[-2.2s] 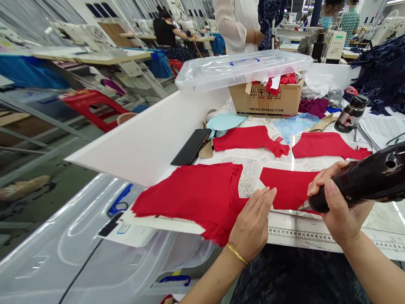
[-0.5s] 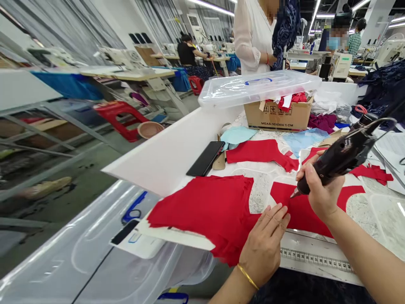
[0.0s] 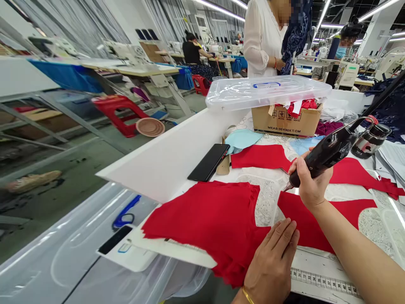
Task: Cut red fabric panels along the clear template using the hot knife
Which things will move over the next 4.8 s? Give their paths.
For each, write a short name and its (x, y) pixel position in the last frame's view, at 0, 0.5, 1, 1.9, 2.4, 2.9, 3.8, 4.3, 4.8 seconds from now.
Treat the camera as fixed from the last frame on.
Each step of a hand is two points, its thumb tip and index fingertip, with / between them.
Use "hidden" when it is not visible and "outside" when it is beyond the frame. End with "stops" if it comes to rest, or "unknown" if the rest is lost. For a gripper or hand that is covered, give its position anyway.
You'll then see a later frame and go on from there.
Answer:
black hot knife: (324, 155) (324, 161) (323, 168) (351, 192) (357, 202) (360, 202) (352, 160) (367, 165) (398, 170)
left hand: (281, 253)/(300, 232) (282, 254)/(300, 232) (282, 254)/(301, 232) (289, 254)/(302, 242) (292, 249)/(300, 246) (289, 251)/(300, 243) (282, 253)/(299, 238) (283, 251)/(299, 237) (322, 269)/(334, 246)

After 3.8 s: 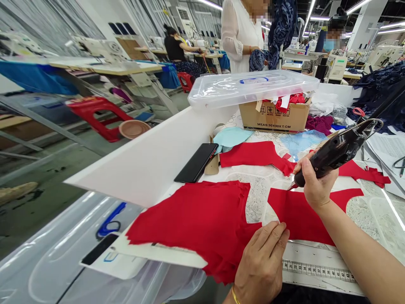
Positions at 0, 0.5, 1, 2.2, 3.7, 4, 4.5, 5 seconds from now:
black hot knife: (335, 152) (350, 156) (384, 159) outside outside outside outside outside
red fabric panel: (304, 215) (304, 215) (304, 215) (304, 215) (304, 215) (306, 212) (314, 218) (270, 206)
left hand: (273, 247)/(290, 231) (274, 246)/(290, 231) (312, 259)/(324, 237) (342, 279)/(336, 236) (331, 260)/(331, 231) (285, 200)/(292, 193) (289, 195)/(279, 197) (245, 183)/(246, 185)
right hand: (305, 155)/(315, 155) (317, 157)/(326, 158) (342, 159)/(350, 162) (369, 158)/(376, 159) (384, 155)/(400, 159) (384, 154)/(403, 159) (350, 189)/(353, 186) (311, 191)/(309, 194)

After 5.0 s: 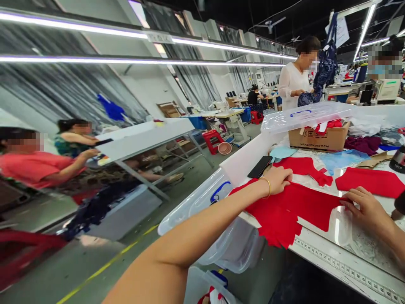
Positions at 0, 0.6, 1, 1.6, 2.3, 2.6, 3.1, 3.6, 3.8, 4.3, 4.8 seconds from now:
red fabric panel: (304, 203) (262, 205) (262, 195) stops
red fabric panel: (370, 181) (370, 181) (370, 181) (370, 181) (363, 180) (364, 205) (357, 212) (370, 223) (374, 222) (386, 222) (386, 222)
left hand: (287, 182)/(288, 183) (233, 196)/(239, 200) (230, 196)/(240, 195) (332, 192)/(334, 186) (339, 187)/(337, 185) (330, 214)/(327, 221) (298, 217)/(317, 219) (306, 212)/(317, 215) (312, 194)/(318, 195) (317, 180)/(316, 182) (316, 186)/(319, 188)
right hand: (340, 197)/(339, 201) (288, 219)/(284, 224) (318, 228)/(316, 229) (352, 223)/(347, 227) (351, 224)/(351, 233) (364, 229)/(359, 231) outside outside outside outside (366, 225)/(359, 228)

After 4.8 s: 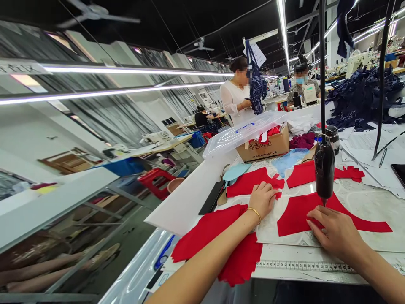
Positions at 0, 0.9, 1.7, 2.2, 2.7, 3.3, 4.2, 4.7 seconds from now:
sheer red mesh panel: (253, 182) (271, 199) (313, 208) (302, 209) (316, 207) (307, 209) (316, 210) (316, 210)
left hand: (273, 194)/(277, 194) (285, 202)/(287, 201) (277, 220)/(282, 221) (263, 220)/(269, 229) (288, 218)/(292, 224) (272, 223)/(280, 230) (283, 220)/(294, 220) (284, 224)/(300, 219)
right hand: (311, 216)/(309, 220) (296, 201)/(292, 204) (369, 209)/(360, 209) (353, 214)/(343, 218) (379, 208)/(371, 208) (365, 210)/(356, 215) (391, 217)/(380, 219) (395, 219)/(382, 219)

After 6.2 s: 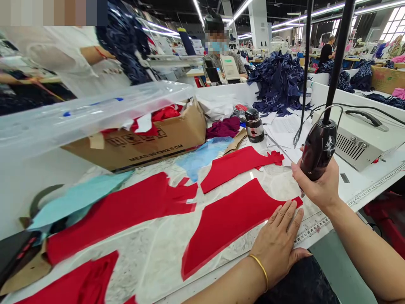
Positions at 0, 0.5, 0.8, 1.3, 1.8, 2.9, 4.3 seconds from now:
black hot knife: (318, 150) (318, 152) (333, 157) (328, 156) (325, 158) (265, 134) (269, 139)
left hand: (310, 249)/(302, 210) (309, 249)/(304, 211) (310, 249)/(304, 212) (311, 249)/(305, 211) (313, 252)/(304, 212) (279, 231)/(268, 201) (286, 266)/(266, 220)
right hand: (290, 164)/(303, 163) (292, 164)/(303, 164) (294, 166)/(305, 158) (293, 165)/(305, 156) (293, 166)/(303, 160) (242, 143)/(253, 137) (241, 147)/(255, 139)

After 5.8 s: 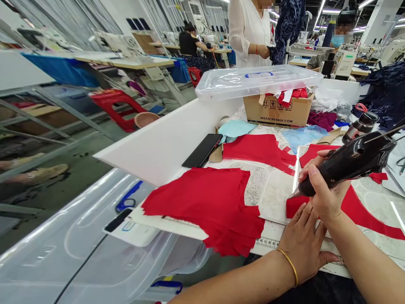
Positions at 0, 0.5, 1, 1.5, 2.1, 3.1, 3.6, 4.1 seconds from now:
black hot knife: (345, 163) (344, 168) (341, 169) (343, 170) (343, 170) (346, 182) (346, 159) (346, 146)
left hand: (345, 263)/(329, 216) (339, 259)/(323, 214) (340, 263)/(326, 216) (338, 259)/(325, 214) (340, 261)/(327, 214) (340, 257)/(328, 211) (330, 245)/(321, 205) (329, 247)/(321, 206)
right hand: (306, 165)/(317, 155) (303, 173)/(316, 161) (302, 172)/(314, 161) (302, 173)/(315, 163) (302, 172)/(316, 162) (297, 189)/(310, 177) unknown

